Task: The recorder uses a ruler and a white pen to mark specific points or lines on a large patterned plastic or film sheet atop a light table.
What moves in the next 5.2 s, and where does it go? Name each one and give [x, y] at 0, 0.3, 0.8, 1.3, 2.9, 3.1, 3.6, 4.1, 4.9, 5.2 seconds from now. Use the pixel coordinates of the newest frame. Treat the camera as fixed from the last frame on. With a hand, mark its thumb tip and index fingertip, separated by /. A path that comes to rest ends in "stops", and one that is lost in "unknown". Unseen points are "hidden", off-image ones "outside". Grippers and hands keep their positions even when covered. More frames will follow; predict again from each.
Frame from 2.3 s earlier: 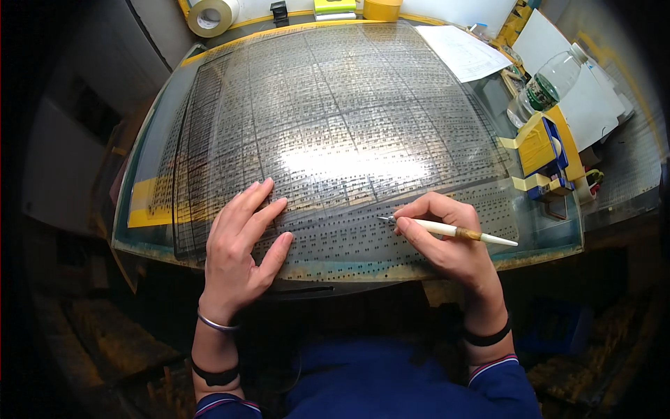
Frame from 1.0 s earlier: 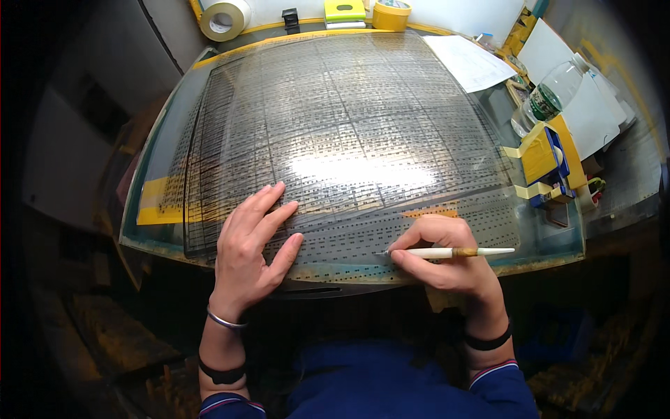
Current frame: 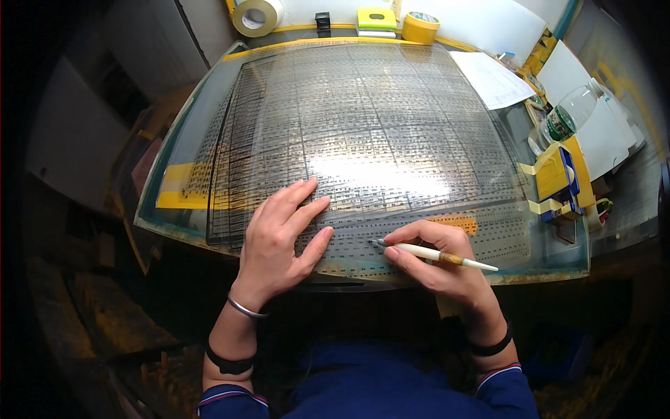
white pen with brown band and metal nib: [433, 255] [434, 256] [433, 266] [433, 264] [431, 262] [432, 265] [424, 266] [421, 268] [428, 264] [429, 269]
right hand: [389, 255]/[389, 242] [390, 255]/[389, 245] [391, 261]/[389, 251] [392, 262]/[389, 251] [391, 260]/[390, 250] [390, 263]/[389, 252] [381, 269]/[379, 253] [380, 270]/[378, 258] [383, 261]/[384, 248] [388, 268]/[386, 257]

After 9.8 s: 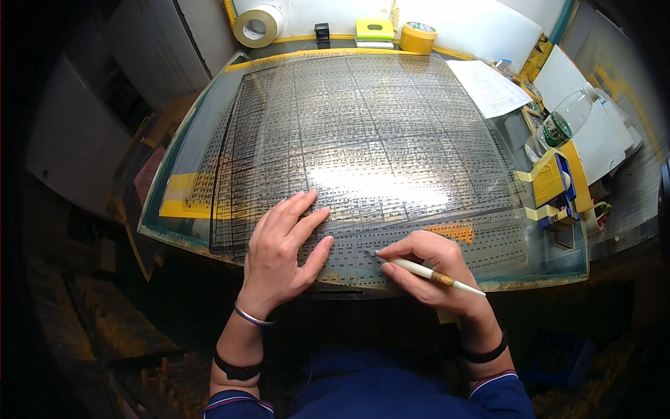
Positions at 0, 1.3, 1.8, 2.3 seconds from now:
right hand: [387, 270]/[385, 257] [389, 272]/[389, 263] [389, 282]/[388, 273] [391, 279]/[389, 271]

